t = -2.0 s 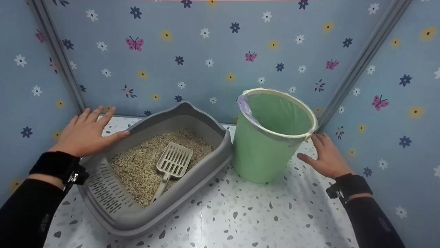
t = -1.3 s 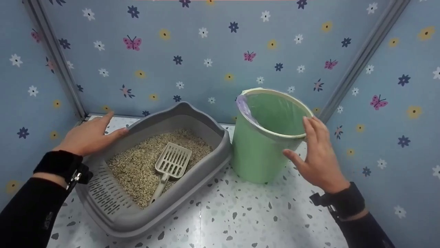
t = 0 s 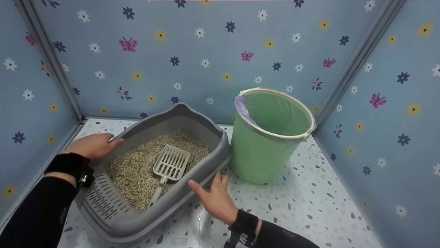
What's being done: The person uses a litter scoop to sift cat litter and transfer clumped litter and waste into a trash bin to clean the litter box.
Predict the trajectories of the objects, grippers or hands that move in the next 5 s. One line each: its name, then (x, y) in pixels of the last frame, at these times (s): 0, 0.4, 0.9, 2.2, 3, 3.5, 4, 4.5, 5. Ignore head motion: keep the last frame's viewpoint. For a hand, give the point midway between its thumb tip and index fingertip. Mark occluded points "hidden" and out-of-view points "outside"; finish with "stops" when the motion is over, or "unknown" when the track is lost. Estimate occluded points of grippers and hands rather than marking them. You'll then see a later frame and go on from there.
gray litter box: (154, 172) (153, 173) (154, 171) (165, 172) (175, 169) (178, 170) stops
left hand: (113, 135) (108, 144) (105, 148) (118, 165) (124, 172) (127, 177) (131, 181) (133, 173) (136, 167)
right hand: (201, 172) (191, 181) (190, 178) (205, 178) (213, 173) (217, 175) (221, 174) (224, 171) (201, 179)

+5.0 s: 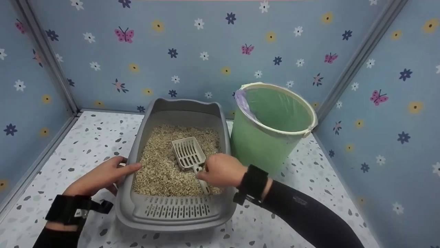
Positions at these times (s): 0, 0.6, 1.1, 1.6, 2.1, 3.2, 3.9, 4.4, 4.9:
beige slotted litter scoop: (190, 157) (187, 156) (187, 156) (187, 148) (202, 149) (216, 177) (213, 175) (208, 175) (203, 176)
right hand: (199, 174) (196, 171) (196, 171) (195, 155) (212, 147) (216, 160) (214, 159) (217, 160) (210, 164)

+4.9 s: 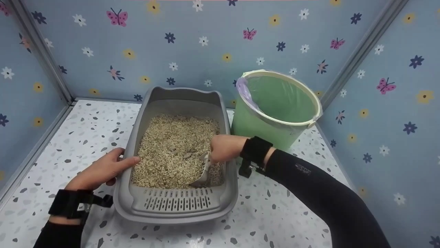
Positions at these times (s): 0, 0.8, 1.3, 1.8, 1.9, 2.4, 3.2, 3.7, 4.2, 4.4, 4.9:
beige slotted litter scoop: (203, 169) (202, 171) (194, 172) (177, 169) (175, 169) (169, 166) (165, 164) (163, 163) (162, 162) stops
right hand: (211, 155) (210, 157) (207, 161) (189, 164) (186, 164) (180, 163) (175, 162) (173, 160) stops

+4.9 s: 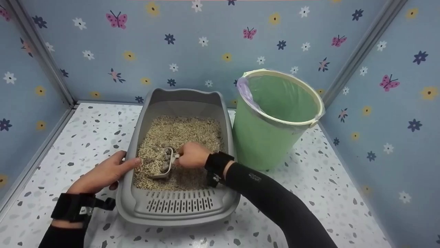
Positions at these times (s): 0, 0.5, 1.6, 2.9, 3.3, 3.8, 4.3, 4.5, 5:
beige slotted litter scoop: (162, 162) (159, 160) (161, 152) (167, 147) (174, 148) (186, 152) (198, 158) (198, 159) (203, 154)
scoopful of litter clumps: (160, 163) (160, 161) (163, 153) (172, 148) (179, 150) (193, 153) (205, 160) (206, 161) (210, 155)
right hand: (176, 159) (176, 158) (178, 152) (183, 152) (193, 152) (207, 156) (217, 162) (215, 162) (220, 158)

